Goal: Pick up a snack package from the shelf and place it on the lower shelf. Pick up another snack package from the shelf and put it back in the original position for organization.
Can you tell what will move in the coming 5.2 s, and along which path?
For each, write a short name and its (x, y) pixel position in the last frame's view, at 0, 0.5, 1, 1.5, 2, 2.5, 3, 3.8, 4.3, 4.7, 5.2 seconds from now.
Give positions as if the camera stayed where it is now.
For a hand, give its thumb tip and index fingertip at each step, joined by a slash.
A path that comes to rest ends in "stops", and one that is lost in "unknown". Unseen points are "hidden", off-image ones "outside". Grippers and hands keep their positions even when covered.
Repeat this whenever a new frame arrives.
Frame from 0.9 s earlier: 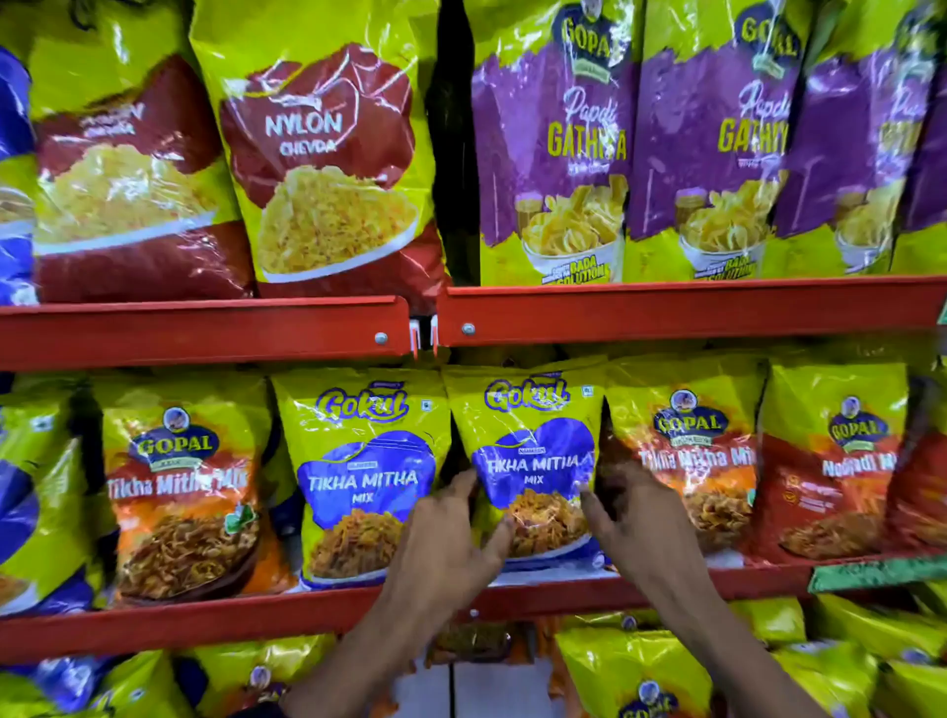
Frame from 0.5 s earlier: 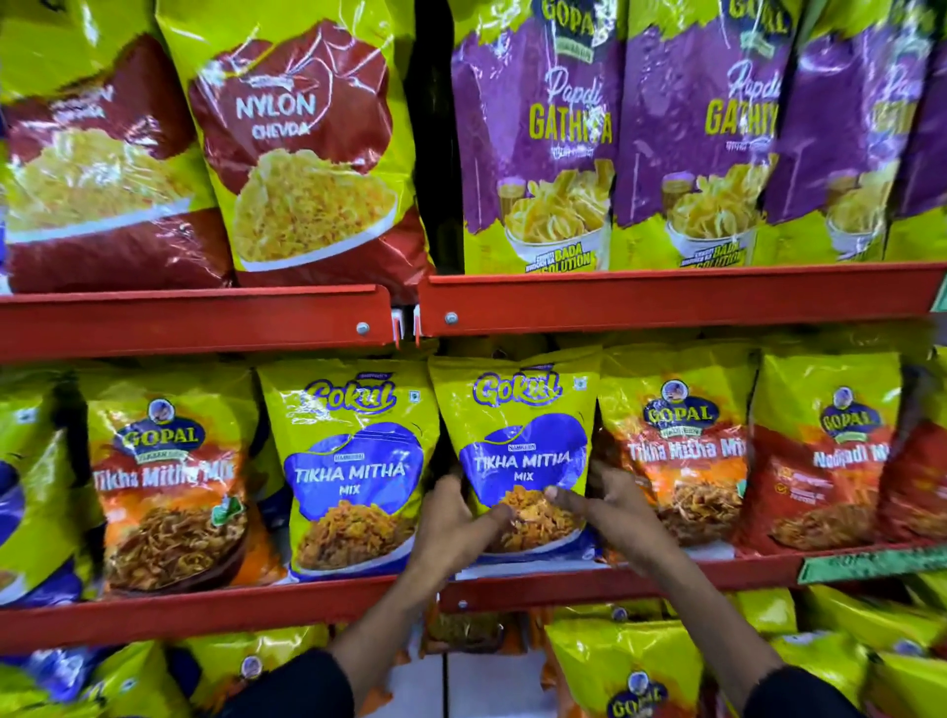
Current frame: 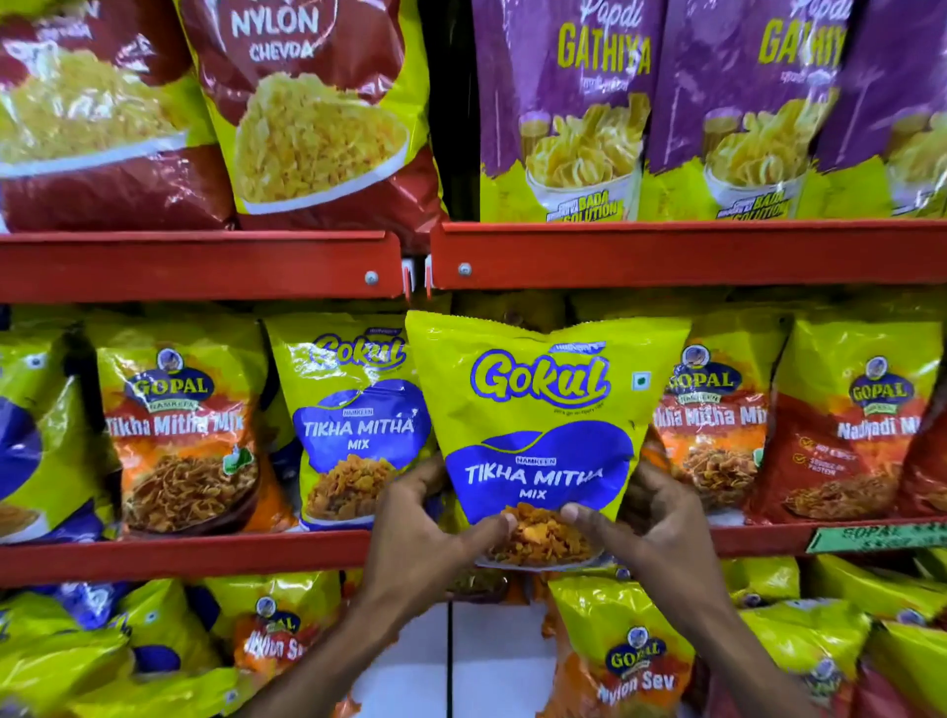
green and blue Gokul Tikha Mitha Mix packet: (540, 444) (465, 661) (453, 667) (455, 603) stops
green and orange Gopal Tikha Mitha Mix packet: (184, 425) (184, 425) (184, 425) (184, 425) (186, 417) (150, 440) (372, 429) (530, 410) stops
left hand: (506, 525)/(488, 475) outside/(440, 674) (448, 685)/(429, 658) (284, 534)/(260, 460) (161, 465)/(124, 436) (145, 494)/(115, 470) (334, 507)/(314, 468) (529, 437)/(511, 432) (516, 418)/(471, 368) (461, 332)/(469, 329) (451, 355)/(466, 342)
right hand: (561, 522)/(578, 474) outside/(510, 679) (482, 671)/(484, 659) (346, 486)/(340, 421) (194, 462)/(242, 420) (180, 490)/(220, 440) (388, 522)/(416, 462) (551, 443)/(559, 422) (562, 433)/(592, 396) (606, 337)/(595, 326) (609, 332)/(594, 328)

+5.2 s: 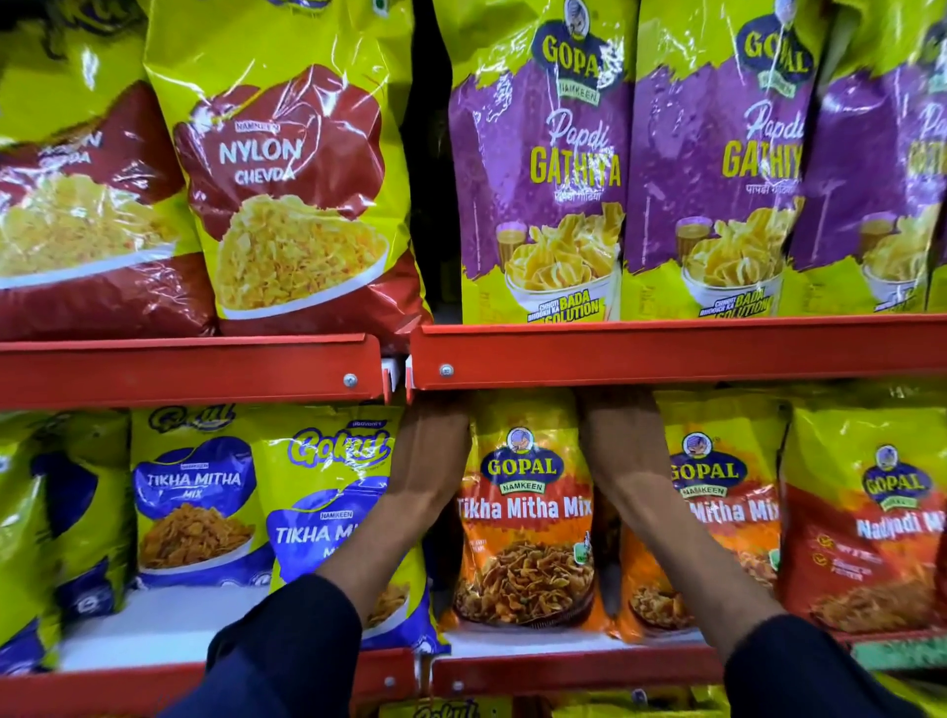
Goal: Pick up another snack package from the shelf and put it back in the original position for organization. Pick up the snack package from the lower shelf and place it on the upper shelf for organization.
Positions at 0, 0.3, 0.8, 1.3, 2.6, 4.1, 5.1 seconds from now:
green and blue Gokul Tikha Mitha Mix packet: (448, 709) (448, 709) (448, 709) outside (63, 588) (102, 538) (131, 537)
left hand: (437, 453)/(453, 440) (494, 486)/(494, 425) outside outside (56, 642)/(81, 593) (132, 527)/(133, 465) (439, 531)/(429, 453)
right hand: (601, 426)/(585, 421) (536, 479)/(539, 428) outside outside (127, 615)/(203, 569) (175, 532)/(186, 459) (532, 520)/(579, 468)

